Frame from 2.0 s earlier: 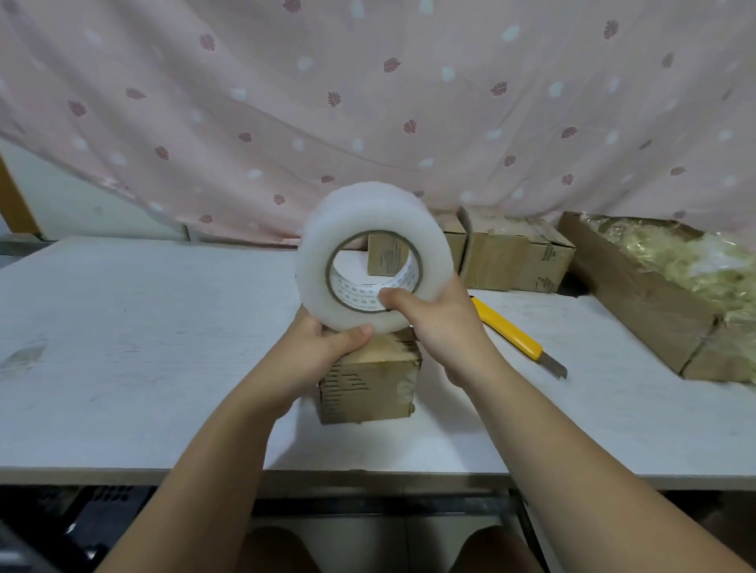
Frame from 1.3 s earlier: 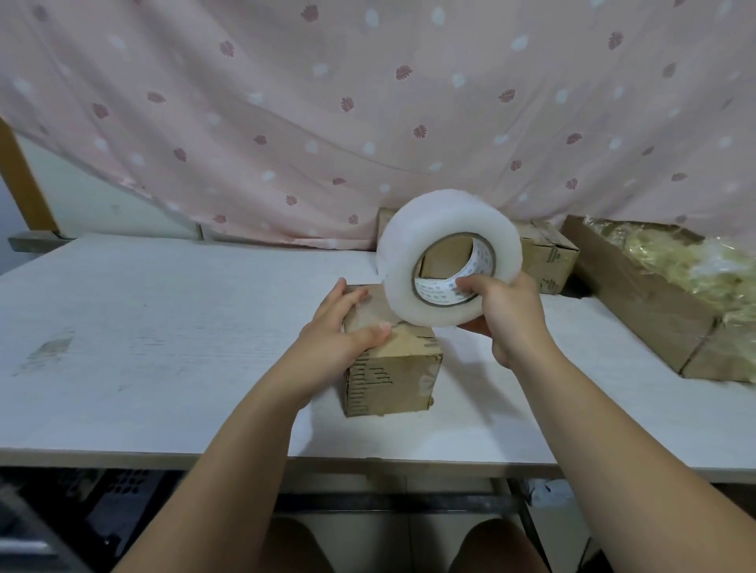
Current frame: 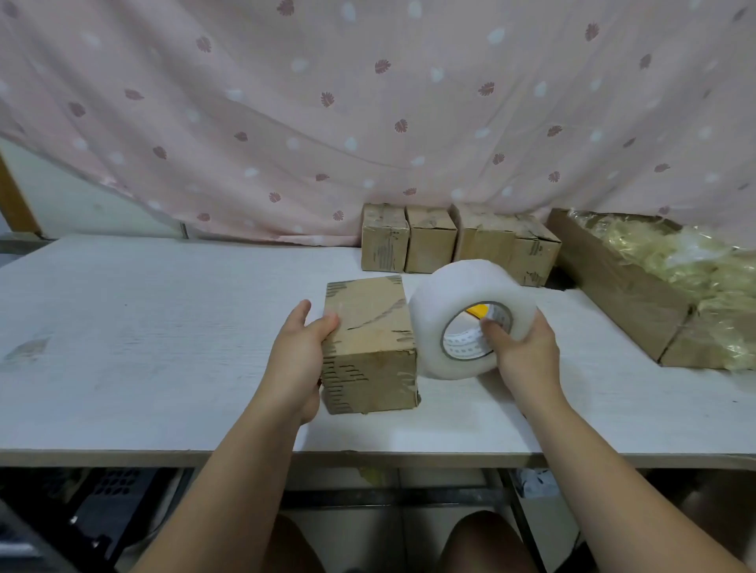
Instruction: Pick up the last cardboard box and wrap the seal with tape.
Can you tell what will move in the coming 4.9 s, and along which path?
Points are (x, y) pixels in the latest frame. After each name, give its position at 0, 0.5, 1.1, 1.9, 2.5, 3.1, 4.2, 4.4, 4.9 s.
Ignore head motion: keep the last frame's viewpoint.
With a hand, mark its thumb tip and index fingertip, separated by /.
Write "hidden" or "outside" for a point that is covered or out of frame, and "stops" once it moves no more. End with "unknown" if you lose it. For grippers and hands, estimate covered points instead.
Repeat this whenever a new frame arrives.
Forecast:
small cardboard box: (369, 345) (358, 346) (344, 361) (348, 347) (360, 348) stops
roll of clear tape: (474, 321) (433, 256) (365, 249) (467, 316) (457, 326) (432, 261) (456, 280) (472, 318) (468, 324)
left hand: (331, 312)/(311, 294) (323, 310)/(316, 268) (342, 313)/(336, 272) (341, 319)/(325, 262) (405, 324)/(384, 278) (346, 300)/(338, 272) (352, 320)/(343, 281) (350, 320)/(343, 282) (433, 334)/(384, 313)
right hand: (483, 314)/(496, 304) (452, 239)/(466, 223) (366, 274)/(384, 253) (478, 324)/(481, 316) (477, 330)/(482, 314) (421, 285)/(439, 272) (473, 292)/(475, 282) (486, 320)/(492, 310) (479, 327)/(502, 312)

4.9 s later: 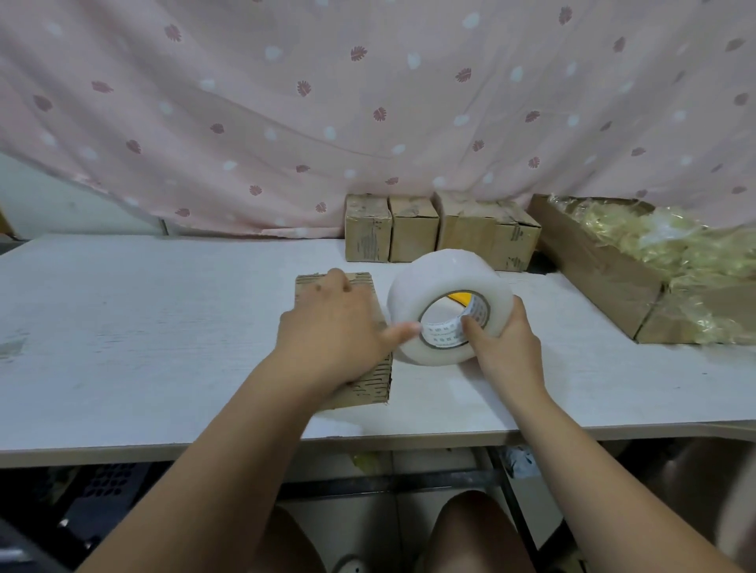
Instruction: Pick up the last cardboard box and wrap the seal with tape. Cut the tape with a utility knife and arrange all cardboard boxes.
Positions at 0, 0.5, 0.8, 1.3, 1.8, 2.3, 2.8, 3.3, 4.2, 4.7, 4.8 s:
small cardboard box: (346, 340) (387, 341) (367, 356) (368, 347) (368, 342) (370, 341) (359, 333) (355, 333) (334, 314) stops
roll of clear tape: (450, 310) (463, 234) (393, 240) (420, 238) (474, 292) (500, 316) (487, 323) stops
yellow utility knife: (463, 300) (463, 300) (463, 300) (463, 300) (463, 300) (463, 300) (463, 300) (523, 263) (523, 210) (477, 198) (461, 203)
left hand: (414, 320)/(367, 301) (386, 295)/(371, 249) (355, 322)/(377, 286) (388, 315)/(365, 265) (384, 312)/(348, 265) (408, 303)/(401, 331) (406, 326)/(399, 276) (406, 319)/(401, 273) (391, 310)/(363, 264) (403, 293)/(364, 255) (405, 294)/(366, 254)
right hand: (461, 312)/(484, 297) (485, 222)/(493, 237) (402, 258)/(412, 252) (446, 260)/(450, 247) (484, 311)/(489, 297) (487, 349)/(504, 295) (501, 323)/(506, 324) (531, 286)/(530, 287) (436, 210)/(445, 220) (414, 217)/(421, 235) (410, 220)/(412, 240)

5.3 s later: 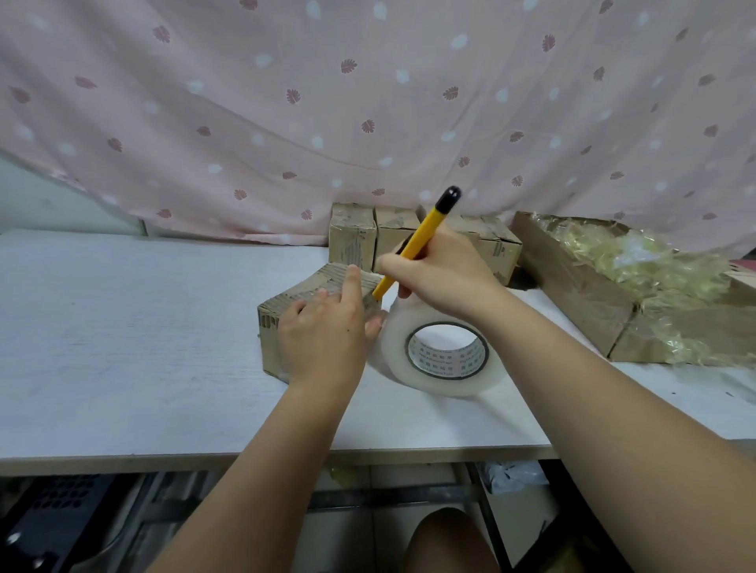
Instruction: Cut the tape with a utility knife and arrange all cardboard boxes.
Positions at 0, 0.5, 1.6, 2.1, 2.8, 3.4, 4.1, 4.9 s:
small cardboard box: (314, 321) (314, 321) (315, 319) (315, 318) (314, 317) (288, 315) (279, 311) (251, 310)
roll of clear tape: (445, 341) (445, 341) (445, 341) (445, 341) (445, 341) (423, 345) (415, 336) (368, 334)
yellow utility knife: (417, 242) (435, 235) (526, 302) (517, 317) (505, 337) stops
left hand: (385, 301)/(349, 256) (387, 301)/(350, 245) (392, 308)/(355, 266) (387, 308)/(359, 283) (369, 328)/(360, 320) (362, 320)/(346, 303) (303, 361)/(310, 340) (289, 318)/(301, 273)
right hand: (383, 258)/(395, 277) (384, 244)/(379, 267) (511, 301)/(506, 289) (515, 333)/(513, 325) (496, 268)/(490, 273) (363, 351)/(358, 305) (341, 328)/(342, 333) (313, 408)/(319, 405)

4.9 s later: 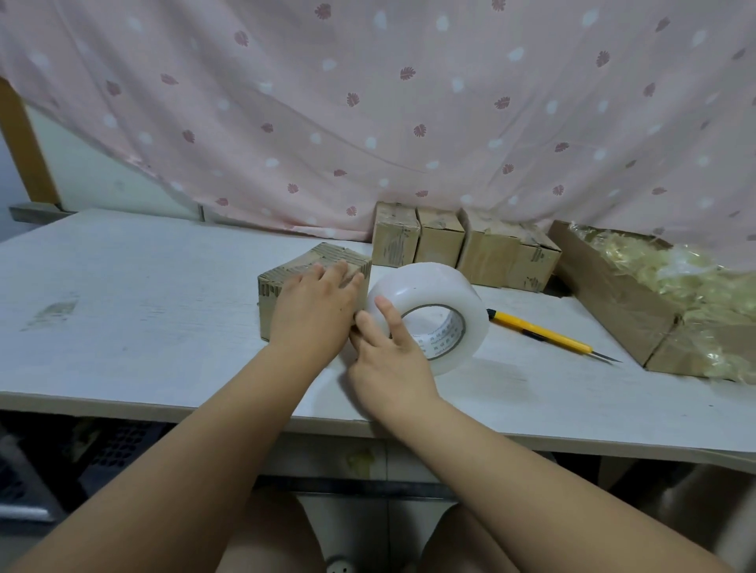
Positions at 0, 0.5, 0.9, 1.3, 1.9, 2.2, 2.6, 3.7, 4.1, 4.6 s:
roll of clear tape: (428, 319) (422, 319) (423, 319) (424, 320) (417, 320) (416, 313) (420, 309) (433, 317) (445, 316) (447, 318)
left hand: (345, 302)/(357, 263) (345, 302)/(356, 267) (338, 302)/(350, 263) (339, 282)/(348, 278) (328, 277)/(340, 240) (327, 278)/(331, 260) (366, 352)/(365, 309) (392, 327)/(392, 327) (400, 316)/(398, 323) (395, 320)/(402, 324)
right hand: (362, 386)/(367, 384) (358, 405)/(344, 360) (338, 379)/(325, 341) (385, 393)/(386, 362) (379, 359)/(387, 323) (374, 355)/(390, 324) (380, 335)/(399, 325) (403, 325)/(416, 324) (414, 315)/(426, 307) (418, 324)/(421, 301)

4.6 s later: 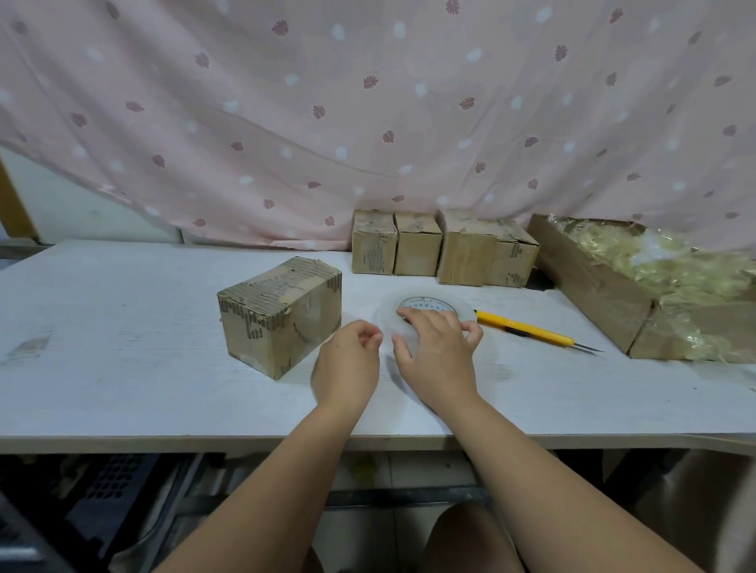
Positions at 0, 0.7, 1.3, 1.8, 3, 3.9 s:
small cardboard box: (280, 315) (280, 315) (285, 306) (280, 310) (321, 246) (334, 235)
left hand: (373, 328)/(380, 332) (358, 303)/(359, 350) (275, 302)/(276, 288) (197, 292)/(219, 313) (298, 265)/(291, 251) (321, 254)/(318, 230)
right hand: (397, 330)/(399, 307) (390, 333)/(396, 312) (330, 294)/(325, 262) (293, 278)/(314, 262) (312, 273)/(347, 247) (325, 264)/(344, 240)

